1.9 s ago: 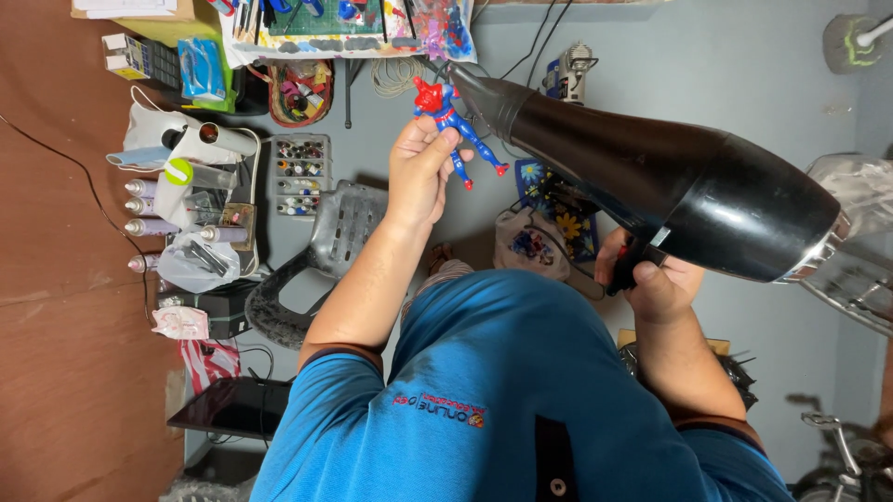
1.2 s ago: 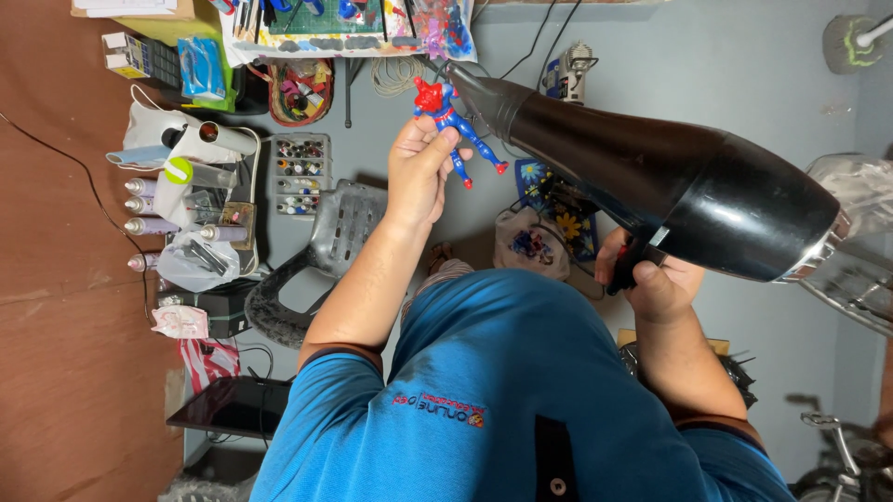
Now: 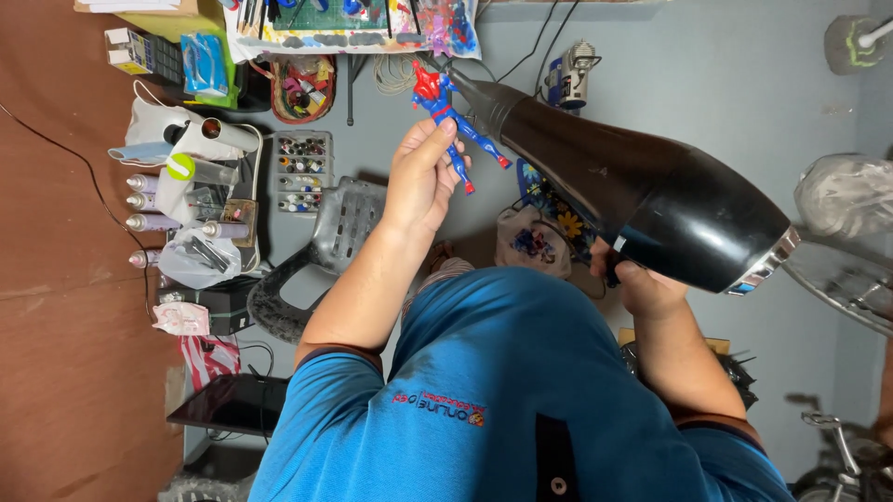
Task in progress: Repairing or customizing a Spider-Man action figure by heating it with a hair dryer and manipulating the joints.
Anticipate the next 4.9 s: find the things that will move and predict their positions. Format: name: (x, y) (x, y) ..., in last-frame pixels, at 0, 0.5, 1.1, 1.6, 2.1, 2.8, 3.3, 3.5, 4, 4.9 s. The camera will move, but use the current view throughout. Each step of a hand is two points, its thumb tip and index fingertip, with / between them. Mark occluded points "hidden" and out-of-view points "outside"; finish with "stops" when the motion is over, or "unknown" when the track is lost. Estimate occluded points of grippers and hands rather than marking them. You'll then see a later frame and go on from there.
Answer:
red and blue Spider-Man action figure: (444, 112) (446, 113) (444, 114) (439, 111) (405, 79) (386, 76) (390, 116) (390, 152) (369, 182) (333, 160)
black hair dryer: (639, 188) (639, 191) (650, 196) (654, 194) (646, 193) (632, 214) (656, 238) (675, 242) (609, 218) (450, 138)
left hand: (452, 121)/(449, 128) (455, 126)/(451, 128) (455, 130)/(448, 125) (449, 125)/(443, 119) (417, 93)/(407, 87) (398, 89)/(383, 94) (405, 129)/(397, 132) (406, 163)/(398, 164) (376, 195)/(381, 187) (329, 153)/(350, 148)
right hand: (621, 262)/(602, 249) (623, 271)/(603, 251) (629, 274)/(609, 252) (631, 272)/(616, 244) (625, 271)/(605, 254) (626, 287)/(606, 268) (652, 309)/(630, 291) (674, 320)/(640, 300) (624, 295)/(598, 267) (473, 220)/(459, 195)

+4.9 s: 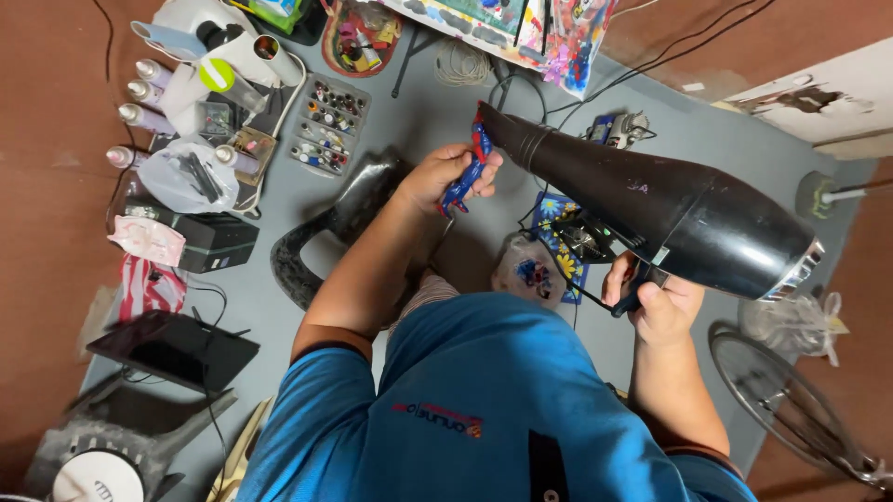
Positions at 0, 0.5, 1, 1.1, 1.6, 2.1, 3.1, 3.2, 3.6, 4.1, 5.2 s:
red and blue Spider-Man action figure: (473, 163) (412, 140) (347, 258) (355, 284) (376, 285) (369, 210) (537, 141) (547, 141) (579, 137) (602, 143) (575, 162)
black hair dryer: (659, 209) (609, 177) (423, 178) (404, 196) (385, 205) (383, 194) stops
left hand: (472, 156)/(495, 159) (407, 135)/(421, 136) (342, 256)/(346, 258) (355, 279)/(356, 281) (373, 286)/(369, 282) (372, 211)/(373, 209) (548, 143)/(544, 99) (563, 141)/(561, 97) (597, 135)/(600, 100) (635, 144)/(641, 120) (606, 161)/(601, 144)
right hand: (643, 287)/(627, 256) (601, 255)/(597, 230) (463, 209)/(457, 185) (445, 216)/(436, 198) (419, 215)/(412, 212) (397, 195)/(391, 189) (548, 137)/(554, 113) (559, 133)/(566, 111) (593, 134)/(596, 97) (622, 144)/(624, 118) (609, 161)/(595, 157)

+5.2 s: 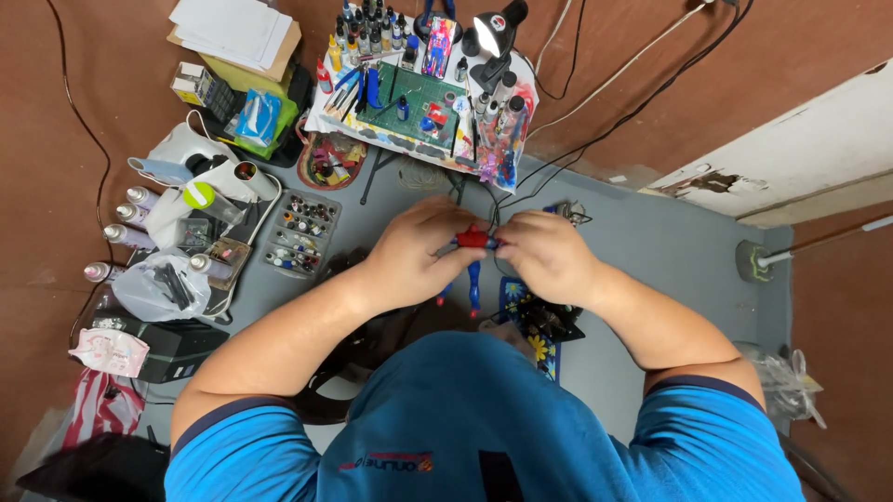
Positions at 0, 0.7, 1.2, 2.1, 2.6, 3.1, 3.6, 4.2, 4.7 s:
red and blue Spider-Man action figure: (470, 248) (381, 251) (395, 298) (443, 203) (457, 222) (448, 244) (442, 248) (439, 239) (434, 225)
small red action figure arm piece: hidden (520, 208) (463, 167) (467, 147) stops
left hand: (489, 245)/(483, 232) (392, 250)/(384, 234) (393, 293)/(388, 287) (448, 205)/(433, 184) (471, 225)/(454, 195) (457, 244)/(443, 218) (449, 245)/(438, 220) (448, 238)/(436, 210) (437, 220)/(427, 198)
right hand: (501, 245)/(494, 243) (515, 210)/(519, 207) (461, 171)/(471, 173) (471, 189)/(471, 179) (469, 206)/(466, 209) (458, 225)/(461, 237) (455, 223)/(457, 237) (447, 210)/(450, 224) (438, 202)/(442, 206)

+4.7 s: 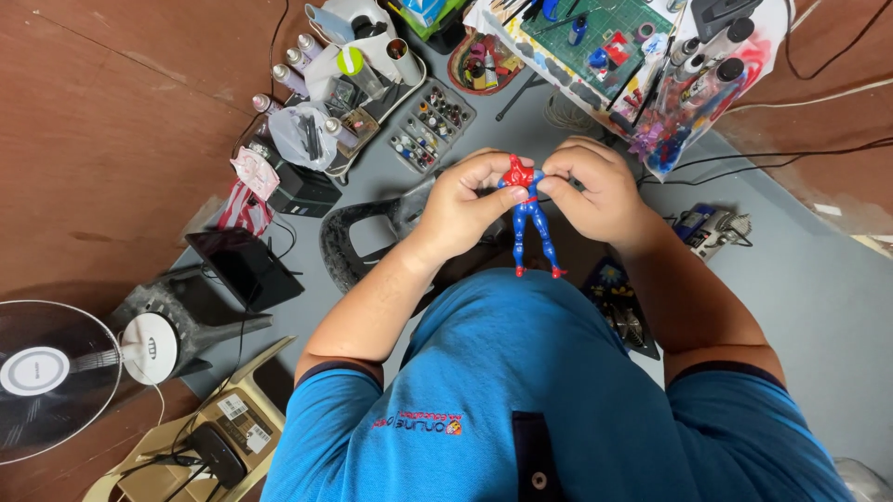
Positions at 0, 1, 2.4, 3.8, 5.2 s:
red and blue Spider-Man action figure: (523, 195) (529, 192) (534, 194) (529, 180) (525, 151)
left hand: (528, 193)/(529, 163) (534, 184)/(537, 163) (518, 206)/(531, 182) (521, 192)/(520, 171) (523, 159)/(525, 140)
right hand: (541, 171)/(544, 176) (543, 168)/(544, 173) (548, 197)/(550, 204) (534, 189)/(544, 144) (533, 175)/(545, 127)

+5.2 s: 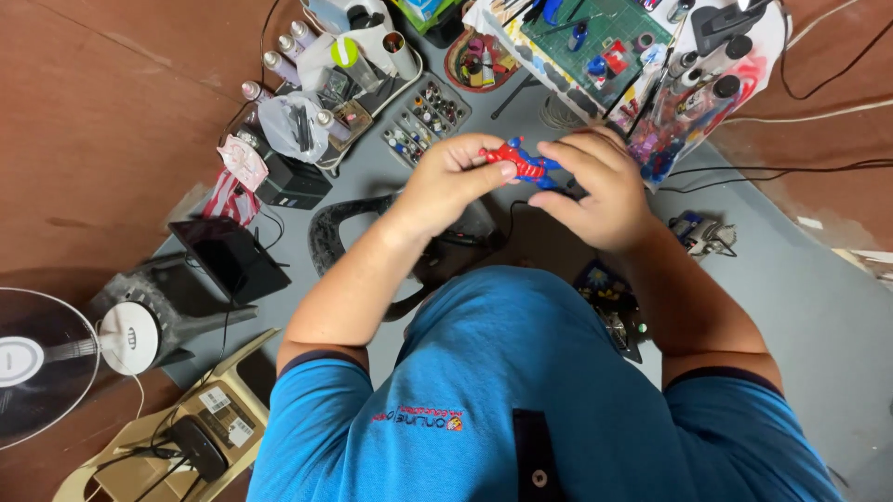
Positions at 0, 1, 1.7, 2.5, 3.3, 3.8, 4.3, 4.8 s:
red and blue Spider-Man action figure: (522, 165) (528, 162) (529, 163) (535, 160) (538, 158) (493, 164) (445, 172) (513, 126)
left hand: (519, 173)/(522, 152) (526, 162)/(522, 160) (525, 160)/(523, 159) (533, 164)/(527, 159) (532, 168)/(539, 135) (505, 198)/(499, 163) (466, 192)/(464, 177) (534, 139)/(531, 138)
right hand: (529, 189)/(543, 141) (523, 182)/(517, 173) (515, 186)/(516, 168) (526, 182)/(531, 162) (526, 182)/(530, 158) (491, 176)/(497, 162) (583, 133)/(586, 120) (641, 102)/(632, 101)

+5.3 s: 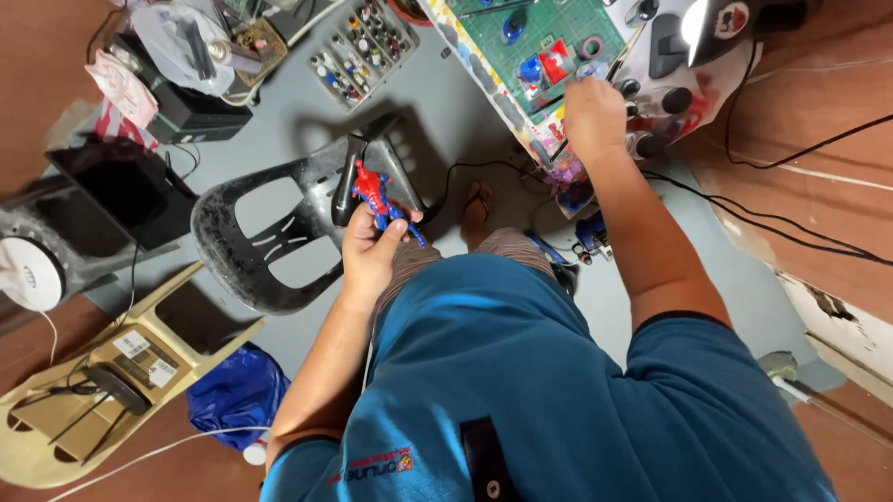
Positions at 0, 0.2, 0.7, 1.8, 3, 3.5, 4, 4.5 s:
red and blue Spider-Man action figure: (378, 202) (384, 202) (378, 200) (371, 202) (362, 211) (362, 209) (368, 209) (372, 208)
black-handled paintbrush: (603, 79) (613, 79) (568, 73) (562, 69) (502, 349) (481, 357) stops
left hand: (402, 219)/(400, 214) (406, 217)/(404, 215) (402, 220)/(401, 214) (396, 218)/(395, 214) (393, 239)/(369, 218) (390, 238)/(365, 212) (395, 237)/(372, 212) (399, 240)/(377, 211)
right hand: (589, 110)/(579, 112) (597, 76)/(593, 80) (556, 71)/(551, 64) (553, 68)/(549, 62) (431, 316)/(432, 292) (406, 311)/(405, 292) stops

